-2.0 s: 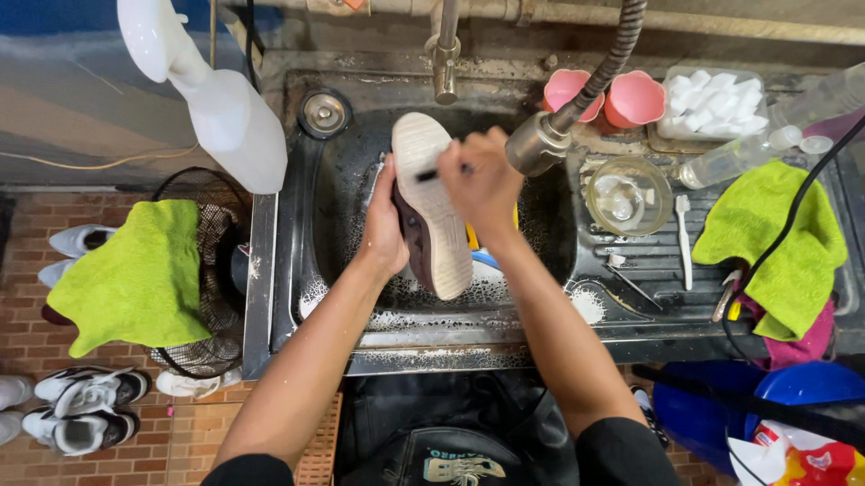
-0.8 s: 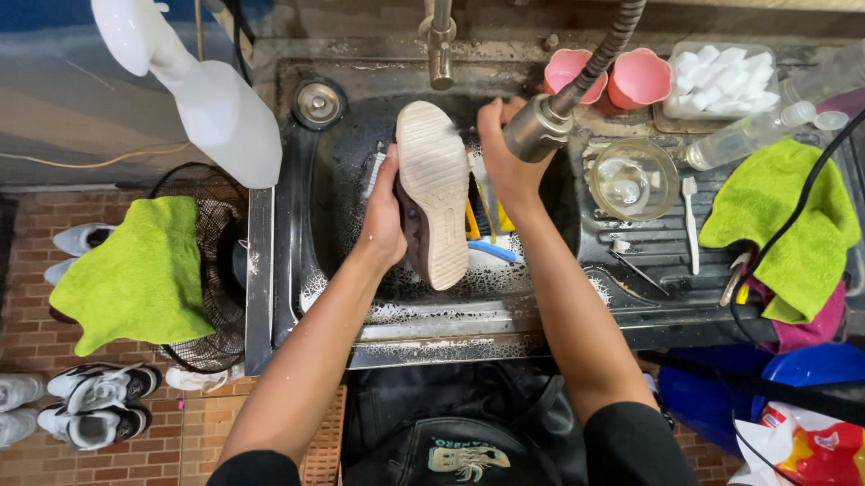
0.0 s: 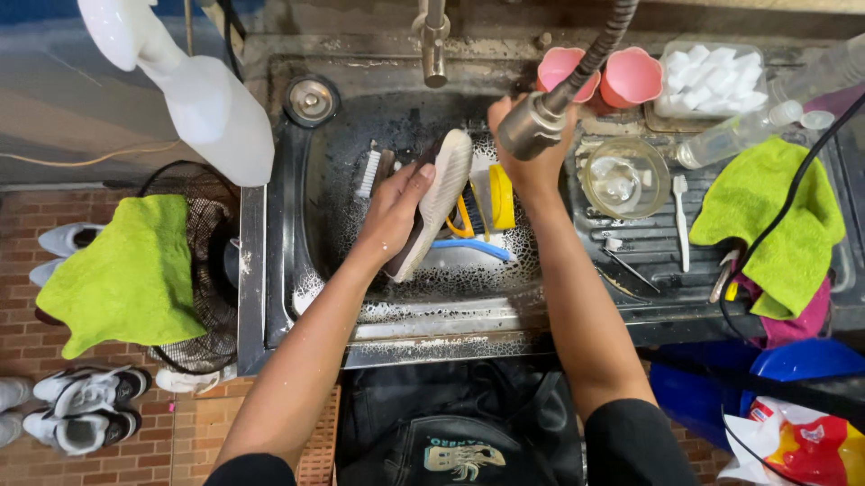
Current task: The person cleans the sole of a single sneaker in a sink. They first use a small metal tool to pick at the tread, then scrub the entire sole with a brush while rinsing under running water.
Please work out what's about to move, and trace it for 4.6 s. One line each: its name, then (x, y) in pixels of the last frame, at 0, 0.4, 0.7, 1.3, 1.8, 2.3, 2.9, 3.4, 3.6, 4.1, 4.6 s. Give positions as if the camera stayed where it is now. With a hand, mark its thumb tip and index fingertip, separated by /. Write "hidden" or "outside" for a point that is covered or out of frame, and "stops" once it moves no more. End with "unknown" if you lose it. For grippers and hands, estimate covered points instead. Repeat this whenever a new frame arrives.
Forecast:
brown sneaker with white sole: (432, 203) (434, 204) (444, 214) (414, 205) (403, 198) (402, 188) (391, 181) (388, 177) (385, 177) (391, 184) (399, 189)
small black brush: (461, 152) (460, 162) (469, 151) (417, 187) (406, 202) (404, 183) (399, 190) (415, 173) (429, 161) (404, 180) (398, 183)
left hand: (435, 173)/(445, 171) (441, 180)/(445, 189) (447, 191)/(449, 205) (409, 152)/(433, 160) (394, 154)/(411, 164) (374, 143)/(406, 140) (350, 147)/(378, 137) (337, 146)/(368, 134) (328, 147)/(359, 136) (345, 148)/(379, 136) (359, 152)/(397, 145)
right hand: (506, 115)/(509, 141) (488, 129)/(502, 161) (501, 127)/(527, 109) (430, 157)/(455, 185) (419, 172)/(437, 198) (420, 161)/(435, 192) (415, 168)/(432, 203) (438, 149)/(451, 182) (453, 141)/(458, 178) (424, 154)/(438, 185) (416, 159)/(429, 192)

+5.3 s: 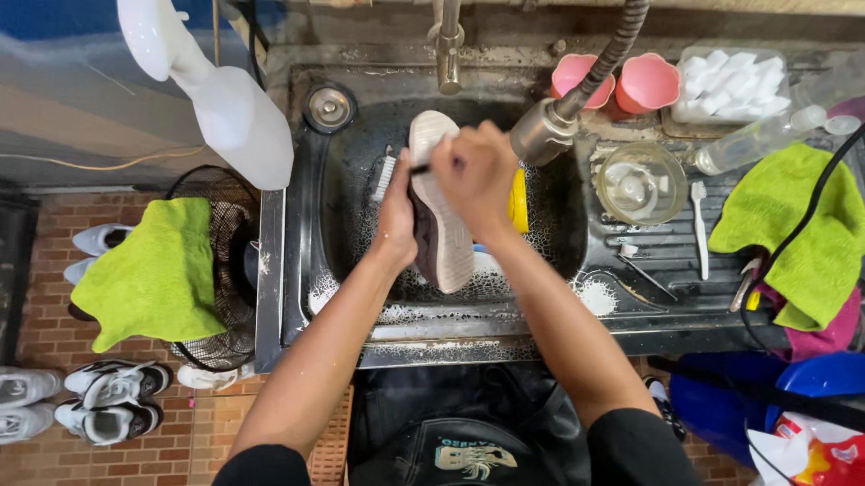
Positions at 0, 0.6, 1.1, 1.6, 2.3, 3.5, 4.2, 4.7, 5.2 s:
brown sneaker with white sole: (437, 203) (441, 211) (443, 218) (448, 207) (442, 201) (401, 182) (389, 177) stops
small black brush: (423, 169) (447, 168) (452, 163) (479, 139) (464, 145) hidden (445, 162) (423, 182) (412, 195)
left hand: (417, 154)/(446, 154) (418, 169)/(436, 173) (430, 172)/(451, 184) (436, 171)/(459, 188) (417, 165)/(437, 173) (350, 151)/(386, 140) (332, 147)/(366, 133) (336, 149)/(370, 135) (343, 151)/(373, 138)
right hand: (447, 146)/(457, 181) (472, 144)/(481, 179) (483, 137)/(489, 172) (506, 116)/(507, 145) (500, 125)/(500, 159) (467, 144)/(475, 172) (467, 139)/(472, 178) (442, 154)/(458, 190) (428, 168)/(442, 201)

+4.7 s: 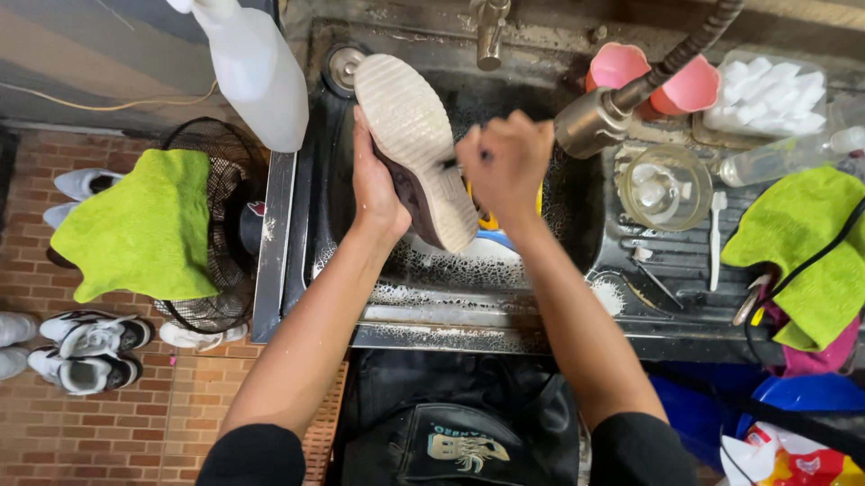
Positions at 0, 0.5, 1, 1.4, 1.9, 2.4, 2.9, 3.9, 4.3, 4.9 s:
brown sneaker with white sole: (416, 154) (417, 158) (421, 158) (427, 162) (421, 159) (419, 158) (423, 161) (442, 177) (443, 185) (451, 191)
small black brush: (451, 162) (438, 174) (449, 160) (435, 176) (443, 166) (461, 149) (457, 152) (444, 172) (466, 146) (492, 139)
left hand: (363, 116)/(400, 105) (370, 119)/(401, 108) (374, 118)/(409, 107) (387, 121)/(418, 116) (377, 120)/(411, 110) (371, 120)/(405, 109) (376, 120)/(415, 110) (433, 126)/(450, 135) (444, 142)/(451, 145) (453, 151)/(454, 169)
right hand: (476, 135)/(488, 175) (458, 147)/(468, 184) (474, 135)/(481, 173) (453, 152)/(470, 185) (466, 140)/(474, 178) (486, 127)/(487, 165) (478, 126)/(487, 164) (470, 146)/(483, 184) (494, 119)/(505, 157) (516, 106)/(526, 136)

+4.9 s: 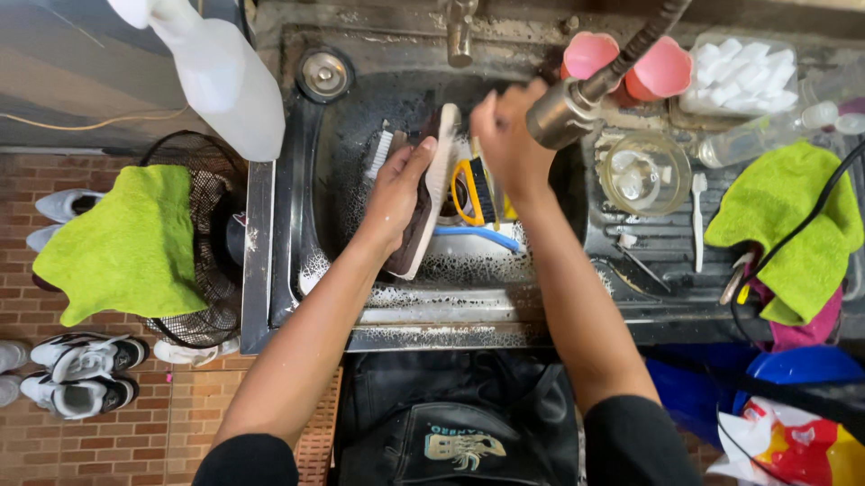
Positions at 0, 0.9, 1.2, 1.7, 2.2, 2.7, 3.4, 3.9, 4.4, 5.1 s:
brown sneaker with white sole: (431, 190) (450, 185) (470, 205) (483, 213) (493, 209) (480, 181) (462, 170) (454, 166) (430, 165) (446, 174)
small black brush: (468, 136) (493, 193) (536, 213) (544, 219) (598, 188) (645, 159) hidden hidden (451, 192) (442, 192)
left hand: (430, 150)/(433, 168) (455, 171)/(447, 179) (494, 214)/(475, 218) (508, 232)/(481, 229) (492, 256)/(491, 225) (476, 187)/(474, 195) (450, 173)/(457, 180) (447, 168)/(453, 171) (431, 155)/(433, 168) (426, 159)/(438, 170)
right hand: (489, 103)/(501, 131) (522, 170)/(517, 220) (575, 195)/(559, 244) (577, 201)/(568, 250) (548, 199)/(489, 205) (648, 208)/(647, 187) (558, 116)/(563, 136) (522, 111)/(535, 130) (464, 160)/(486, 186) (462, 157)/(475, 186)

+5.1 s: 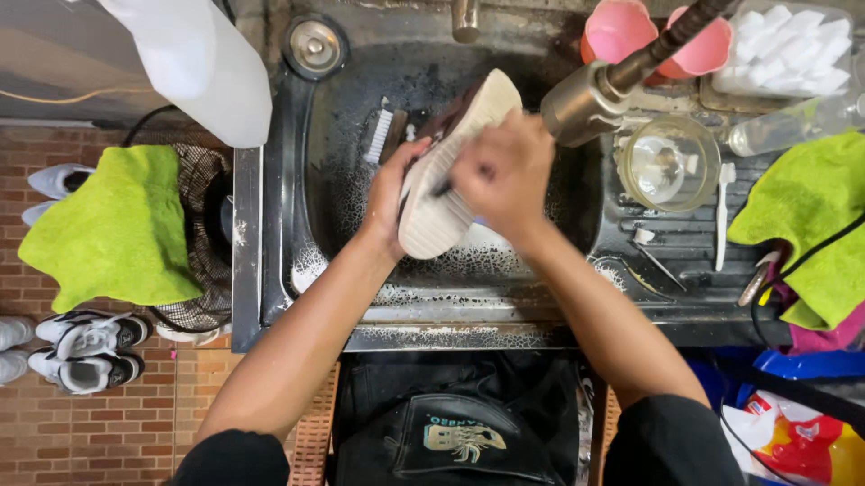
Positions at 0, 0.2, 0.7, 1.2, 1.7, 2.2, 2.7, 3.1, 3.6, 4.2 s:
brown sneaker with white sole: (450, 165) (455, 169) (442, 151) (423, 137) (459, 167) (458, 168) (453, 175) (453, 170) (457, 177) (457, 177)
small black brush: (445, 188) (468, 149) (424, 229) (450, 202) (528, 105) (497, 145) (479, 172) (509, 130) (478, 159) (491, 135)
left hand: (428, 148)/(442, 159) (434, 150)/(451, 161) (419, 149)/(427, 157) (403, 132)/(418, 135) (426, 153)/(436, 165) (426, 153)/(430, 167) (437, 157)/(440, 165) (434, 159)/(441, 165) (443, 161)/(448, 168) (439, 161)/(441, 172)
right hand: (468, 149)/(482, 182) (497, 117)/(517, 159) (432, 188)/(459, 219) (468, 162)/(485, 200) (557, 89)/(594, 87) (522, 116)/(543, 148) (492, 136)/(510, 174) (538, 100)/(544, 129) (499, 125)/(510, 164) (513, 112)/(521, 146)

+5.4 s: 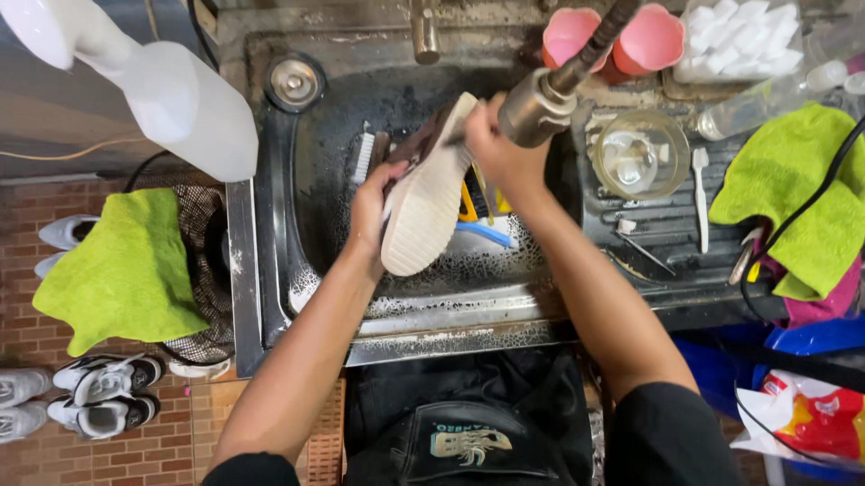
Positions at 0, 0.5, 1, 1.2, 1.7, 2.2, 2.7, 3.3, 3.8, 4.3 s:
brown sneaker with white sole: (428, 184) (427, 179) (430, 186) (430, 181) (432, 185) (425, 174) (425, 173) (412, 164) (428, 175) (435, 183)
small black brush: (457, 139) (441, 176) (463, 135) (465, 136) (439, 181) (452, 136) (446, 148) (455, 154) (462, 141) (473, 127)
left hand: (410, 175)/(418, 183) (400, 173)/(411, 181) (417, 178)/(418, 195) (419, 179)/(408, 199) (416, 175)/(422, 185) (400, 168)/(412, 174) (397, 167)/(416, 168) (380, 162)/(398, 167) (411, 175)/(426, 179) (415, 185)/(434, 189)
right hand: (480, 115)/(489, 143) (453, 147)/(469, 182) (481, 115)/(496, 135) (483, 110)/(505, 118) (452, 146)/(462, 185) (479, 113)/(494, 145) (476, 124)/(485, 160) (489, 127)/(495, 164) (491, 120)/(511, 117) (495, 116)/(547, 111)

